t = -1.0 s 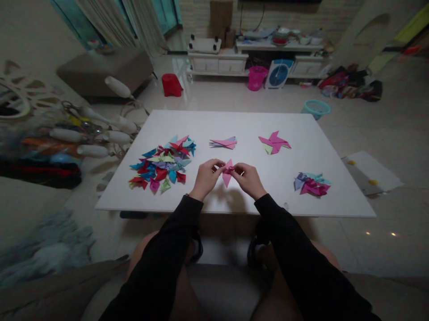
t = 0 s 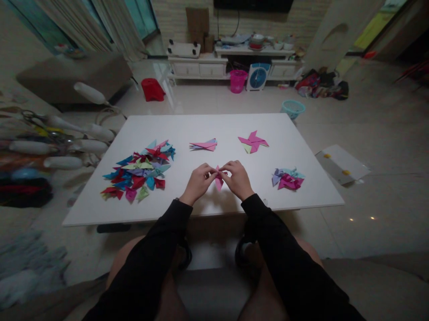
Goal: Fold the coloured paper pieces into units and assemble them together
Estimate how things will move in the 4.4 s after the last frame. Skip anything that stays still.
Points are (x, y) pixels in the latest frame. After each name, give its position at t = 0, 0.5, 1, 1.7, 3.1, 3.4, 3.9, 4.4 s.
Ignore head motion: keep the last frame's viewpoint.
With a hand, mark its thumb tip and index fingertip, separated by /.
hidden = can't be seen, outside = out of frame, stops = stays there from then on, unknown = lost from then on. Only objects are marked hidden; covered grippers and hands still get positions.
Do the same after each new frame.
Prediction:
pink paper crane: (218, 177) (214, 179) (208, 175) (237, 180) (275, 190) stops
light teal paper crane: hidden hidden hidden hidden hidden hidden (171, 173) (195, 181)
left hand: (218, 174)/(219, 176) (215, 175)/(216, 176) (208, 171)/(209, 173) (202, 173)/(204, 167) (181, 181)/(182, 176) (155, 179)/(152, 177) (167, 173)/(168, 172) (184, 176)/(186, 165)
right hand: (220, 171)/(219, 173) (217, 174)/(217, 177) (217, 173)/(216, 172) (240, 179)/(243, 182) (207, 199)/(199, 192) (199, 194)/(193, 191) (198, 189)/(194, 189) (211, 179)/(208, 171)

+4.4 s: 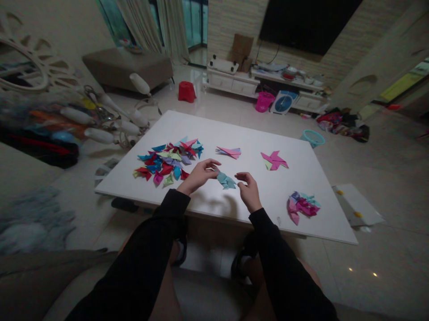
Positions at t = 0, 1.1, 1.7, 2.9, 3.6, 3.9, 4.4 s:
light teal paper crane: (226, 181) (232, 174) (237, 175) (234, 174) (236, 173) (234, 176) (235, 172)
left hand: (220, 174)/(221, 165) (232, 180)/(230, 177) (232, 178)/(232, 179) (230, 174)/(230, 176) (232, 175)/(231, 177) (231, 175)/(231, 177) (233, 172)/(230, 174)
right hand: (240, 184)/(237, 176) (235, 179)/(238, 174) (237, 178)/(241, 174) (235, 176)/(236, 178) (235, 174)/(236, 175) (232, 177)/(236, 176) (238, 173)/(239, 176)

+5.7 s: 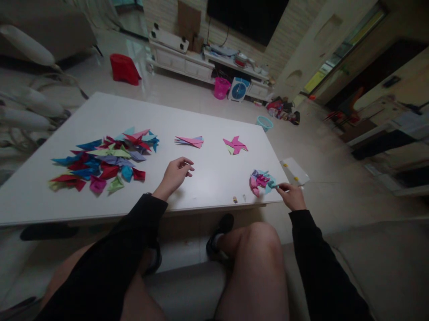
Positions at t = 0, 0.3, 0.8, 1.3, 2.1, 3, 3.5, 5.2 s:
left hand: (191, 167)/(193, 166) (192, 167)/(193, 166) (190, 167)/(192, 165) (195, 167)/(197, 167) (183, 149)/(194, 148) (181, 150)/(195, 147) (178, 151)/(196, 147) (130, 164)/(130, 166)
right hand: (276, 187)/(275, 188) (271, 192)/(270, 192) (268, 194)/(269, 191) (230, 168)/(232, 162) (188, 150)/(181, 144) (189, 155)/(180, 144) (190, 154)/(179, 144) unknown

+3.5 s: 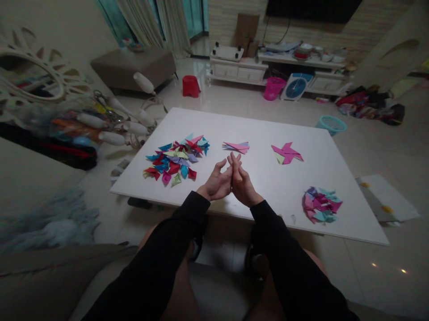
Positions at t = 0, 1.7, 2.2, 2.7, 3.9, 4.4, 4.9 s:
lavender paper crane: (175, 160) hidden hidden hidden (239, 170) (242, 178) (240, 167)
left hand: (227, 159)/(243, 155) (187, 165)/(187, 167) unknown

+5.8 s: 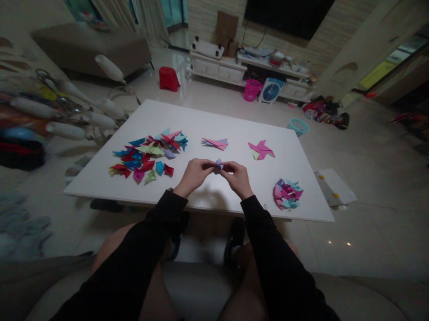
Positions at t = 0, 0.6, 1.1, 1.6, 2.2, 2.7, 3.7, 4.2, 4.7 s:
lavender paper crane: (218, 167) (218, 165) (222, 165) (219, 165) (220, 168) (235, 169) (231, 176) (283, 157) (314, 198)
left hand: (217, 169)/(220, 167) (217, 164)/(218, 164) (220, 168)/(218, 159) (221, 166)/(220, 160) (212, 174)/(215, 164) (212, 172)/(215, 173) (214, 180)/(220, 177) (205, 166)/(210, 160) (208, 163)/(207, 155)
right hand: (217, 169)/(218, 167) (219, 165)/(219, 166) (225, 164)/(226, 164) (222, 164)/(222, 165) (223, 167)/(223, 170) (239, 169)/(239, 171) (235, 176)/(237, 178) (284, 161)/(285, 160) (317, 195)/(321, 200)

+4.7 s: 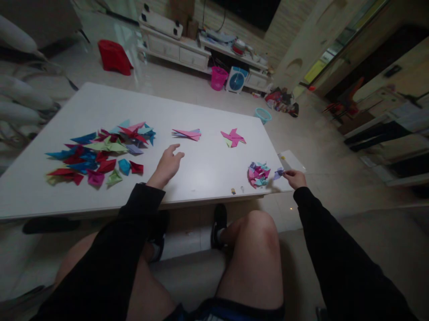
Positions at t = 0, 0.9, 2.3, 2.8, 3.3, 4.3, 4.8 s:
light green paper crane: (108, 146) (108, 146) (108, 146) (116, 142) (123, 139) (195, 152) (192, 151)
left hand: (183, 153)/(181, 145) (188, 154)/(186, 144) (186, 144)/(192, 140) unknown
right hand: (280, 171)/(283, 175) (272, 167)/(275, 159) (191, 158)/(193, 140) (188, 159)/(192, 141) (193, 153)/(197, 137) (198, 151)/(199, 151) (196, 151)/(195, 152)

